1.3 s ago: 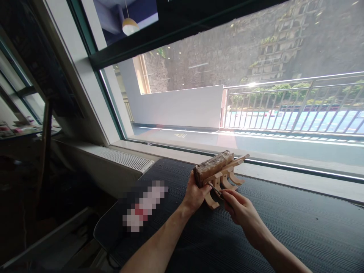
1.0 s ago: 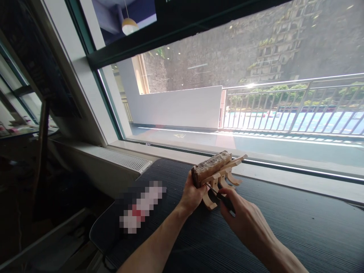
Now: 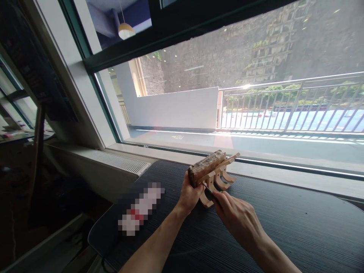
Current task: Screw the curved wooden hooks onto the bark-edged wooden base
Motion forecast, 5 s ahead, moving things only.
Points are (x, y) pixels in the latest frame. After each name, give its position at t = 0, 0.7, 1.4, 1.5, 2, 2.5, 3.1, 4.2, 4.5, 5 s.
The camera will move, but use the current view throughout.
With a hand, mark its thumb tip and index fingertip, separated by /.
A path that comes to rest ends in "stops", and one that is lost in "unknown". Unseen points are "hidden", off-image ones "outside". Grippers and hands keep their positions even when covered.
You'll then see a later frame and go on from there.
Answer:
bark-edged wooden base with curved hooks: (212, 173) (212, 173) (219, 186) (222, 188) (225, 186) (225, 186) (225, 187) (229, 194) (231, 194) (237, 195)
black-handled screwdriver: (213, 197) (213, 197) (239, 192) (239, 191) (228, 197) (227, 199) (228, 200) (251, 208) (255, 205) (254, 205)
left hand: (207, 183)/(198, 171) (206, 183)/(198, 171) (208, 182)/(204, 177) (206, 182)/(208, 187) (206, 189)/(206, 175) (207, 190)/(206, 180) (177, 172)/(179, 172) (187, 172)/(192, 168) (207, 184)/(211, 184) (230, 187)/(235, 191)
right hand: (218, 201)/(212, 198) (221, 201)/(212, 192) (237, 191)/(237, 200) (232, 194)/(230, 193) (218, 201)/(221, 189) (219, 199)/(225, 204) (223, 200)/(228, 203) (241, 208)/(247, 209) (250, 209)/(252, 207) (251, 208)/(247, 203)

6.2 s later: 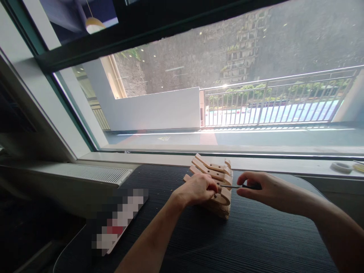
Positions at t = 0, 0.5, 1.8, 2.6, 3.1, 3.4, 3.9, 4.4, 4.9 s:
black-handled screwdriver: (245, 186) (245, 173) (222, 175) (222, 175) (223, 174) (220, 176) (221, 173) (218, 173) (217, 173)
left hand: (214, 192)/(220, 197) (219, 196)/(220, 200) (222, 196)/(219, 198) (222, 195)/(219, 200) (216, 196)/(219, 196) stops
right hand: (237, 190)/(239, 190) (244, 176)/(240, 173) (219, 174)/(218, 169) (220, 174)/(219, 169) (221, 173)/(219, 168) (217, 175)/(216, 170) (222, 174)/(215, 159) (218, 174)/(212, 159) (217, 175)/(212, 159)

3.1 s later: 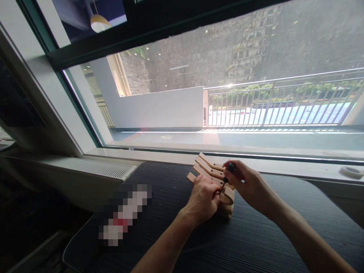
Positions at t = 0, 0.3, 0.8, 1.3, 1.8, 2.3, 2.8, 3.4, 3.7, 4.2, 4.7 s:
black-handled screwdriver: (228, 174) (225, 175) (226, 173) (223, 173) (222, 172) (221, 171) (222, 175) stops
right hand: (225, 172)/(224, 168) (222, 174)/(220, 169) (227, 173)/(220, 158) (222, 174)/(216, 158) (221, 175)/(217, 159) (223, 174)/(217, 159) (223, 173)/(216, 161) stops

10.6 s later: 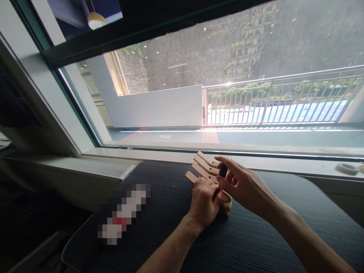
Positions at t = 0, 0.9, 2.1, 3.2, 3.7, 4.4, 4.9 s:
right hand: (221, 176)/(214, 159) (218, 175)/(213, 165) (218, 171)/(209, 161) (216, 172)/(209, 161) (216, 171)/(210, 159) (215, 170)/(209, 164) (218, 172)/(209, 160)

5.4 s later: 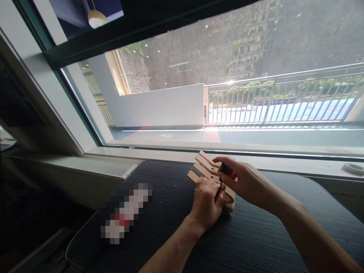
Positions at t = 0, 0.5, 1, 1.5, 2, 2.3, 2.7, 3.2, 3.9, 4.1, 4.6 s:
right hand: (222, 173)/(212, 161) (222, 173)/(213, 162) (220, 173)/(212, 160) (220, 174)/(212, 162) (217, 169)/(215, 163) (222, 173)/(213, 163) (216, 174)/(211, 165) (218, 174)/(212, 162) (218, 172)/(213, 163) (216, 172)/(215, 163) (217, 169)/(216, 169)

